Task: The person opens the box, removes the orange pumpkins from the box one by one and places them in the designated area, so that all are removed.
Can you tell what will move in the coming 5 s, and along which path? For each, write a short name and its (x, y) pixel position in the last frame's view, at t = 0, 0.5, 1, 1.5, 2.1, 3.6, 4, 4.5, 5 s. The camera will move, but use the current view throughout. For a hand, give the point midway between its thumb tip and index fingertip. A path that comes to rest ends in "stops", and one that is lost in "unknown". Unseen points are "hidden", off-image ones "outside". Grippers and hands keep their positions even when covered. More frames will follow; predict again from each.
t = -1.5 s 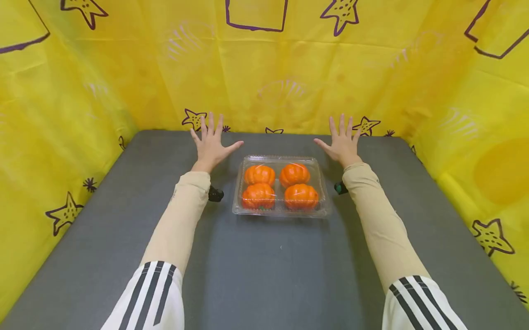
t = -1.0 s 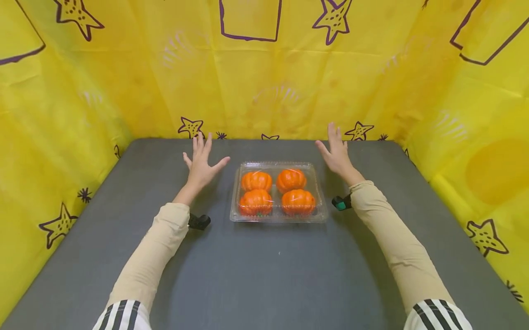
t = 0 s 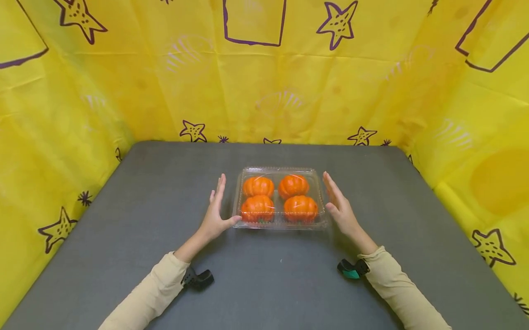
left hand: (229, 196) (238, 211) (240, 212) (239, 214) stops
right hand: (325, 189) (313, 208) (314, 211) (314, 212) (315, 212) (319, 206) (323, 193) (321, 171) (315, 159)

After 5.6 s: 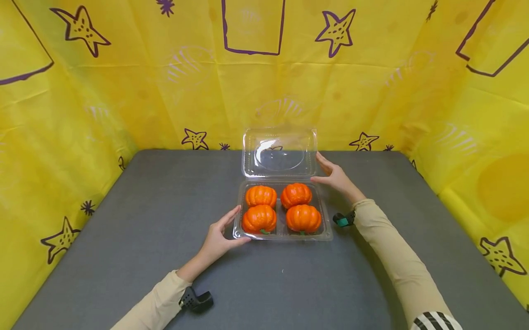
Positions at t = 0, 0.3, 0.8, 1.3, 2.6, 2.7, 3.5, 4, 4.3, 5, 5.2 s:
right hand: (311, 166) (313, 166) (312, 170) (316, 171) (277, 191) (273, 195) (259, 216) (257, 223) stops

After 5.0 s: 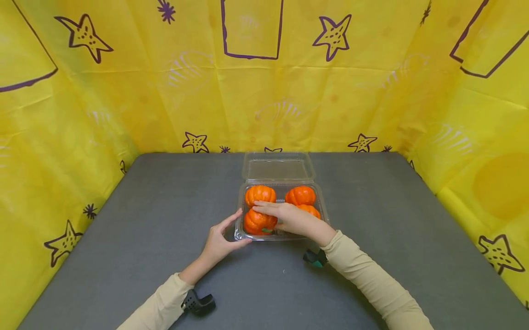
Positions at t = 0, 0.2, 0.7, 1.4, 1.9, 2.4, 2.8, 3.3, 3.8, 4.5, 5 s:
small orange pumpkin: (260, 221) (261, 221) (261, 220) (261, 217) (266, 213) (281, 200) (296, 188) (316, 176) (333, 170) (339, 180) (338, 186)
right hand: (258, 222) (260, 221) (262, 221) (265, 217) (271, 213) (288, 199) (305, 186) (326, 174) (344, 170) (349, 180) (346, 186)

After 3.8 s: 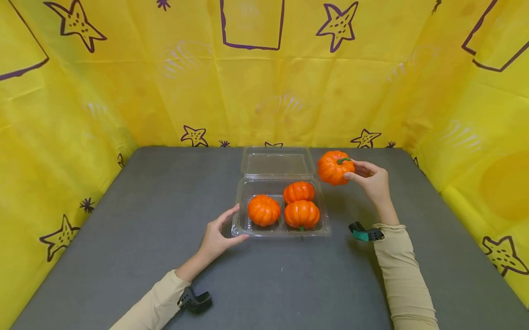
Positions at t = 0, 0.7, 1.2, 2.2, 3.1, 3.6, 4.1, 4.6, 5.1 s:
small orange pumpkin: (336, 168) (343, 179) (341, 185) (342, 188) (346, 187) stops
right hand: (347, 167) (352, 178) (349, 184) (350, 184) (354, 166) (331, 174) (314, 190) (306, 211) (303, 217)

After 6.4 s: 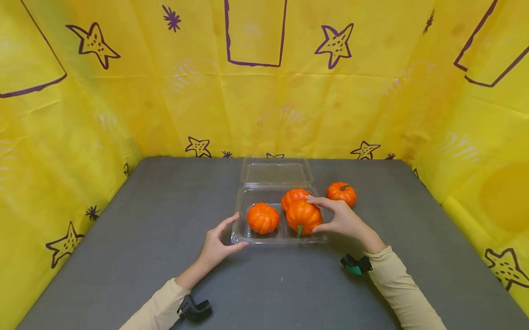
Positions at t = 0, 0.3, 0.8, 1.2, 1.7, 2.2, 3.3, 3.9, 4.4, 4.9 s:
small orange pumpkin: (303, 217) (306, 216) (307, 217) (306, 218) (312, 210) (322, 199) (366, 187) (377, 194) stops
right hand: (308, 218) (311, 218) (309, 216) (311, 216) (318, 208) (329, 198) (377, 186) (387, 194) stops

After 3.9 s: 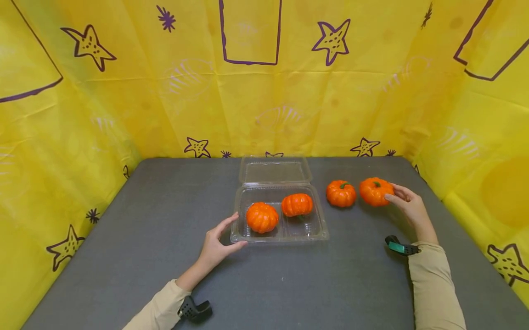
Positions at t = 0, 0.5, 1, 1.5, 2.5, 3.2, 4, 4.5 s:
right hand: (387, 191) (383, 194) (384, 194) (385, 193) (388, 179) (340, 183) (308, 208) (300, 214)

